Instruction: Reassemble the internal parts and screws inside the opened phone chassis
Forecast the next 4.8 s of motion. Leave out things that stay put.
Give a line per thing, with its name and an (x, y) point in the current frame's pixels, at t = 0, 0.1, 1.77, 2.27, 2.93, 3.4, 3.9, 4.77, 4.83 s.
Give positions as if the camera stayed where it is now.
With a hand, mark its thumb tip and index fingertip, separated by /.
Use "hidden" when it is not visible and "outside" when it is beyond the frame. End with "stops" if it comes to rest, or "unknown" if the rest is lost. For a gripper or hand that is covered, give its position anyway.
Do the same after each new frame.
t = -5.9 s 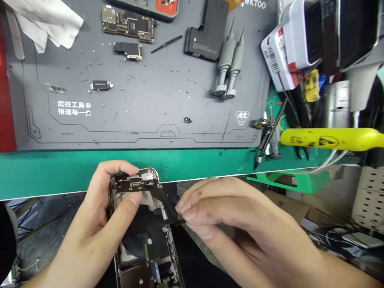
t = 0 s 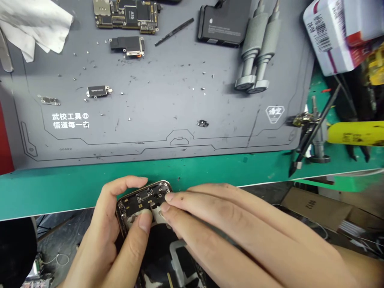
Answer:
right hand: (166, 226)/(160, 219) (174, 229)/(160, 215) (175, 241)/(165, 223) (184, 222)/(154, 206) (184, 219)/(157, 211) (172, 222)/(155, 211) (177, 229)/(154, 216) (172, 229)/(162, 218) (172, 223)/(162, 215)

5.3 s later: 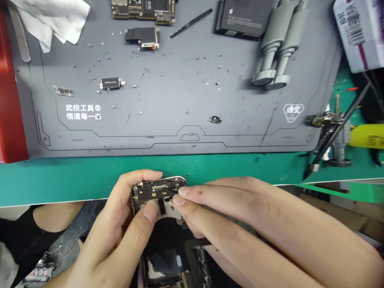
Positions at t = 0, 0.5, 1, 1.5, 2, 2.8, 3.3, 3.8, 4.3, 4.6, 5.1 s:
black charging port flex cable assembly: (166, 190) (164, 190) (165, 191) (165, 192) (165, 190) (169, 190) (161, 189) (156, 187) (154, 186) (152, 184) (151, 185)
left hand: (160, 191)/(159, 179) (157, 190)/(154, 179) (153, 191)/(153, 179) (157, 192)/(156, 181) (155, 188)/(153, 180) (155, 187)/(154, 178) (157, 194)/(157, 177) (154, 190)/(140, 168) unknown
right hand: (163, 231)/(165, 221) (179, 219)/(166, 215) (203, 226)/(174, 212) (210, 216)/(175, 216) (187, 213)/(162, 202) (198, 193)/(185, 197) (177, 178)/(167, 194) (182, 187)/(172, 197) (179, 174)/(161, 184) (172, 184)/(163, 184) (169, 184)/(160, 184)

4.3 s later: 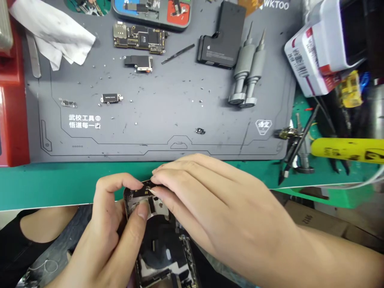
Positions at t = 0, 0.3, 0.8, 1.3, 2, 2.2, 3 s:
opened phone chassis: (160, 239) (159, 237) (158, 237) (159, 236) (156, 234) (155, 234) (153, 232)
black charging port flex cable assembly: (148, 190) (146, 188) (145, 189) (145, 187) (142, 184) (141, 184) (136, 188)
right hand: (170, 179)/(154, 188) (164, 188)/(156, 188) (161, 188)/(154, 188) (159, 184)/(152, 186) (154, 186)/(150, 188) (156, 189)/(150, 190) (159, 190)/(145, 189)

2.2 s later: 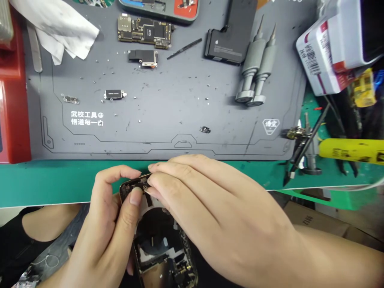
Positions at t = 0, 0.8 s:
left hand: (142, 183)/(125, 175) (155, 198)/(135, 176)

